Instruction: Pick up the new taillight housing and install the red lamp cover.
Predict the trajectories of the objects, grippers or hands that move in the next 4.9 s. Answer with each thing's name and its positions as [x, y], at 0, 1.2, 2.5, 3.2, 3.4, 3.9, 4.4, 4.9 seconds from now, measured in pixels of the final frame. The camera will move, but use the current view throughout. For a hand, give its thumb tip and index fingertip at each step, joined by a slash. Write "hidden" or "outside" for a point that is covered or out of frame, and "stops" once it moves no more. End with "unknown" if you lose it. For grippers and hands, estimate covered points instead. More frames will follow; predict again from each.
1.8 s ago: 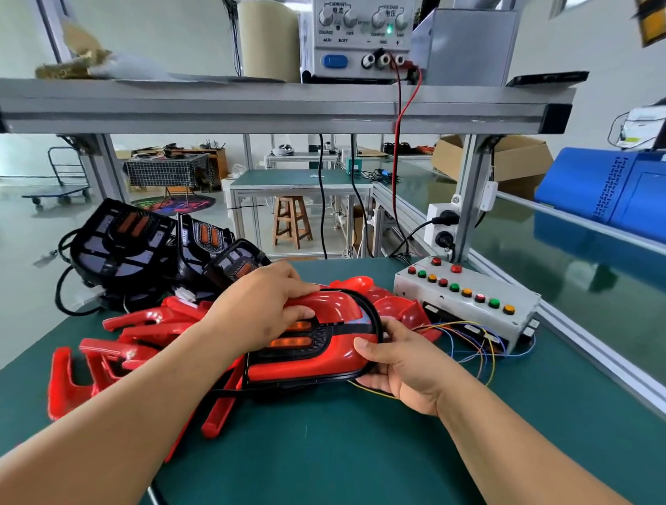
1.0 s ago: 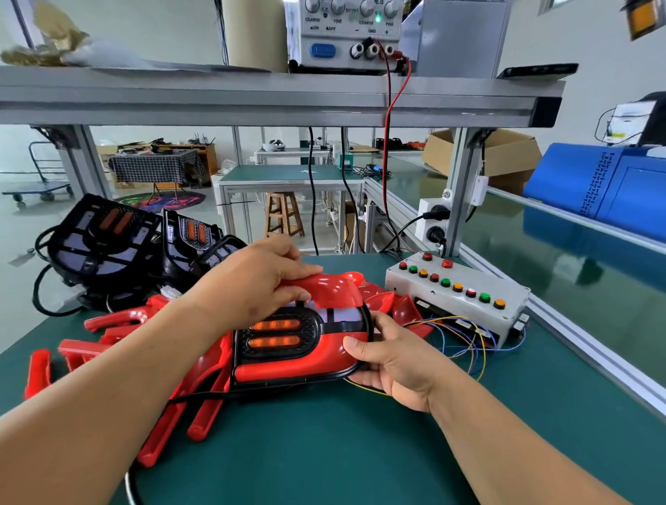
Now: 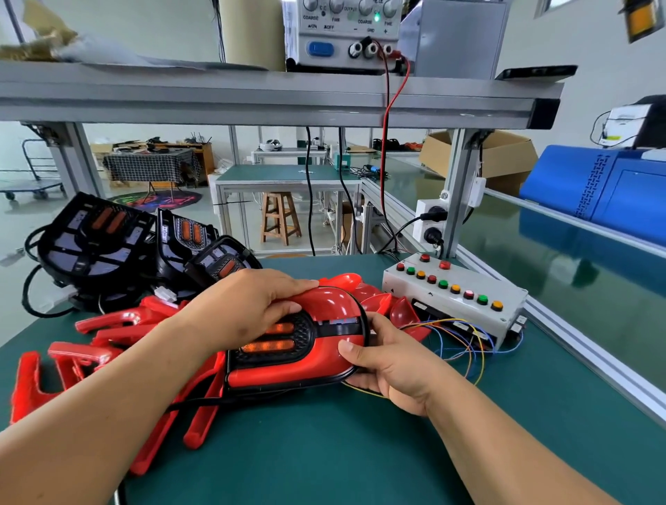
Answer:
red and black taillight: [296, 343] [296, 341] [293, 340] [297, 332] [297, 332] [296, 337] [308, 336] [300, 338]
red lamp cover: [316, 303] [319, 306] [299, 303] [303, 294] [303, 294] [303, 300] [313, 298] [305, 301]
left hand: [299, 299]/[321, 273] [297, 303]/[320, 287] [267, 296]/[267, 278] [266, 279]/[271, 282] [266, 281]/[268, 283] [269, 285]/[268, 288] [268, 285]/[284, 286] [265, 287]/[269, 290]
right hand: [334, 346]/[338, 320] [333, 348]/[339, 321] [352, 295]/[352, 312] [364, 292]/[357, 316] [363, 292]/[357, 316] [358, 292]/[353, 321] [360, 290]/[359, 315] [354, 293]/[351, 317]

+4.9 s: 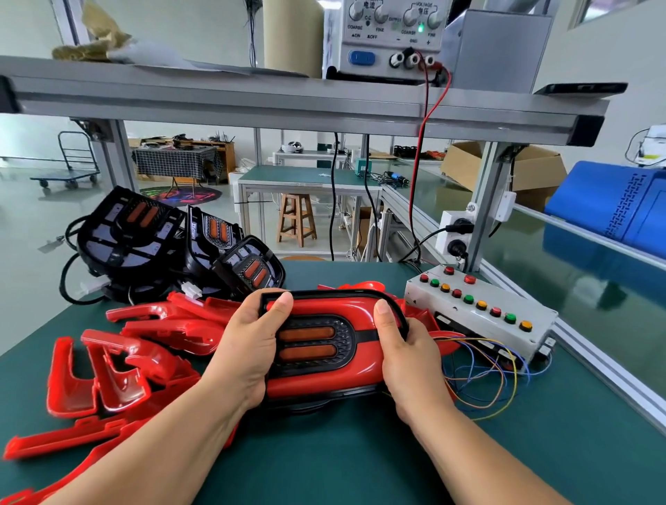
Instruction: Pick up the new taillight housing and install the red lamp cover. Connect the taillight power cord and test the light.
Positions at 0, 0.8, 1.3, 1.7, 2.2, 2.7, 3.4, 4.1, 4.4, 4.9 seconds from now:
red and black taillight: [327, 345] [358, 319] [358, 325] [349, 329] [353, 323] [277, 404] [304, 422] stops
red lamp cover: [333, 308] [366, 288] [365, 292] [357, 296] [359, 286] [284, 357] [315, 373] stops
white test connector with colored wires: hidden hidden hidden hidden hidden [421, 344] [411, 329] [379, 317] [377, 319] [385, 313]
left hand: [293, 291]/[297, 294] [238, 321]/[245, 321] outside outside/[307, 503] [144, 258]/[150, 267] [264, 196]/[278, 178] [319, 282]/[331, 278] [334, 302]/[348, 300] [339, 309]/[356, 308] [320, 339]/[310, 277]
right hand: [383, 303]/[375, 327] [432, 286]/[408, 317] [426, 291]/[403, 328] [419, 292]/[401, 326] [411, 285]/[390, 311] [334, 344]/[345, 383] [426, 323]/[423, 324] [382, 310]/[381, 328] [380, 309]/[381, 330] [395, 303]/[402, 310]

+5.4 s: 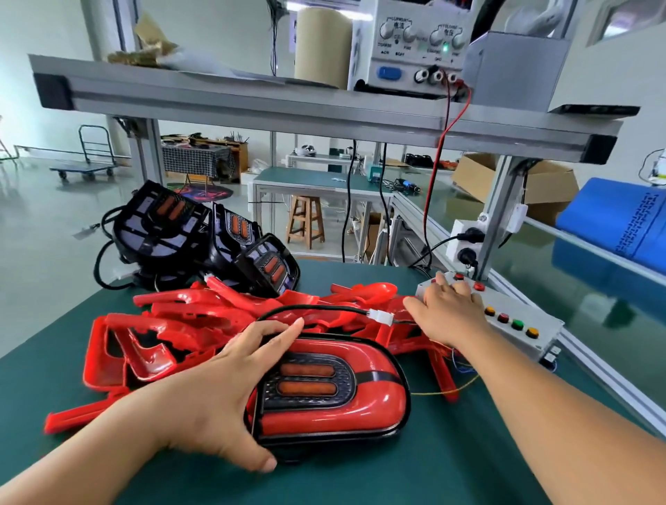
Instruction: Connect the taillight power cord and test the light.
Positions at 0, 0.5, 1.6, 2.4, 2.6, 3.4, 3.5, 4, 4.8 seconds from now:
left hand: [278, 471]/[302, 314] [276, 472]/[293, 311] [292, 458]/[274, 305] [294, 462]/[281, 308] [293, 460]/[278, 307] [294, 458]/[280, 308] stops
right hand: [407, 296]/[424, 286] [401, 296]/[423, 291] [409, 305]/[446, 296] [459, 309]/[504, 320] [457, 320]/[502, 327] [453, 323]/[496, 336] [455, 322]/[494, 341] [455, 328]/[497, 335] [437, 309]/[473, 298]

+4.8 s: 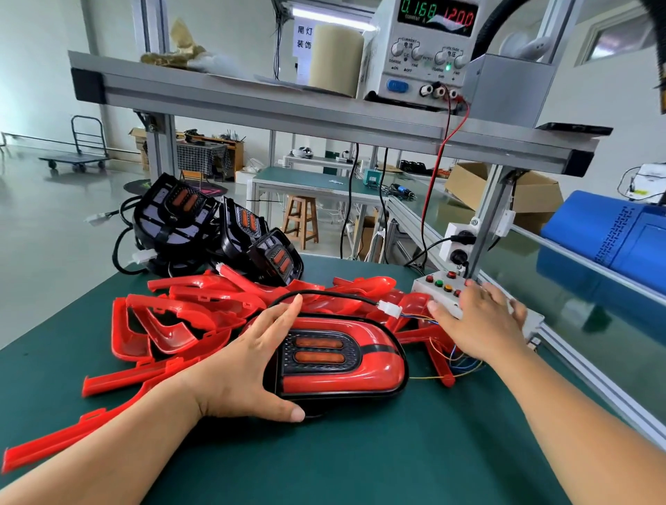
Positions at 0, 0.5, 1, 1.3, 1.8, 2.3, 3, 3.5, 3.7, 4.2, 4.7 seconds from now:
white test connector with colored wires: [398, 311] [398, 311] [398, 311] [398, 311] [398, 311] [398, 311] [396, 311] [400, 290] [405, 294] [424, 291] hidden
left hand: [308, 421]/[298, 293] [306, 420]/[297, 291] [306, 421]/[297, 292] [306, 420]/[297, 291] [307, 420]/[297, 291] [307, 422]/[300, 293] [299, 428]/[298, 287] [379, 287]/[391, 259] [399, 289]/[398, 287] [356, 258]/[355, 254] [290, 243]/[294, 210]
right hand: [432, 300]/[465, 292] [407, 297]/[445, 288] [404, 300]/[443, 289] [405, 301]/[443, 291] [395, 294]/[420, 285] [394, 290]/[420, 286] [390, 303]/[398, 304] [395, 293]/[401, 289] [398, 295]/[401, 293] [416, 294]/[425, 307] [375, 311]/[396, 341]

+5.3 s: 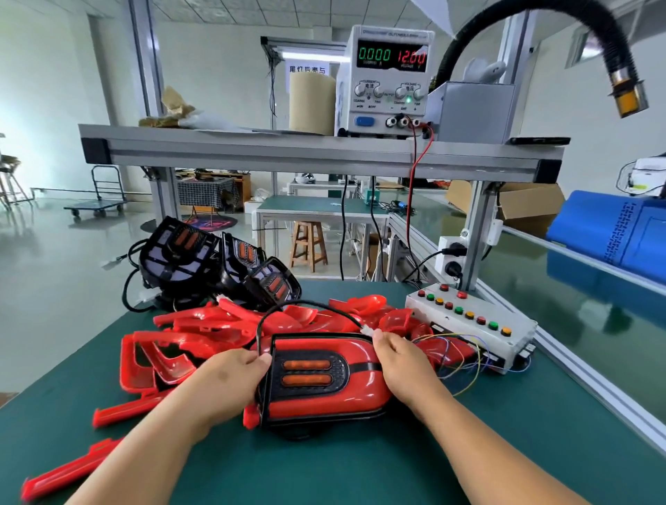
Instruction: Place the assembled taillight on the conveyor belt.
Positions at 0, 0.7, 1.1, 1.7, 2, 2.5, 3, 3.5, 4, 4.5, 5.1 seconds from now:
red and black taillight: [325, 378] [312, 310] [307, 273] [335, 286] [362, 289] [456, 303] outside outside outside outside outside
red lamp cover: [329, 346] [326, 283] [319, 245] [333, 257] [374, 261] [488, 293] outside outside outside outside outside
left hand: [268, 350]/[277, 371] [275, 292]/[282, 276] [262, 259]/[275, 252] [297, 290]/[300, 280] [319, 274]/[325, 273] [412, 298]/[403, 287] [577, 264]/[574, 277] [589, 217]/[614, 234] [621, 309]/[633, 314] outside outside
right hand: [374, 326]/[368, 345] [392, 273]/[377, 288] [353, 272]/[340, 262] [386, 286]/[385, 280] [437, 262]/[403, 297] [512, 307]/[478, 337] outside outside outside outside outside

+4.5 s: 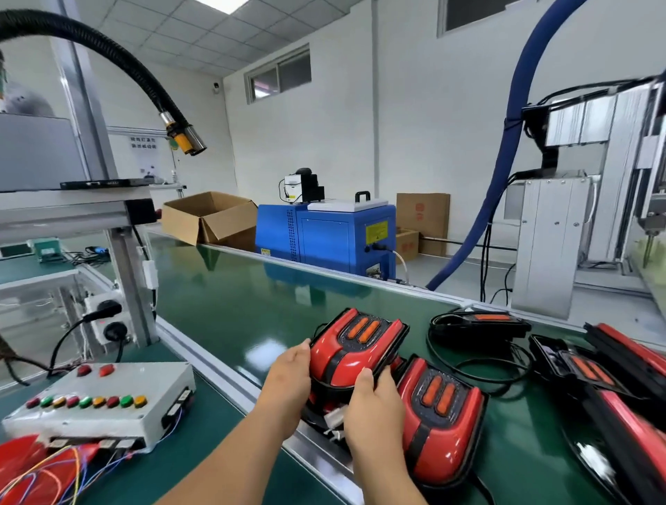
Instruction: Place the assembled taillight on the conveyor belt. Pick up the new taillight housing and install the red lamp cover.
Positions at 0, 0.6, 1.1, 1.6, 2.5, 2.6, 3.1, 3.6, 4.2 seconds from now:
left hand: [308, 343]/[329, 350] [308, 354]/[332, 366] [302, 344]/[329, 355] [226, 347]/[242, 350] outside outside outside outside unknown
right hand: [371, 365]/[384, 352] [368, 377]/[380, 381] unknown

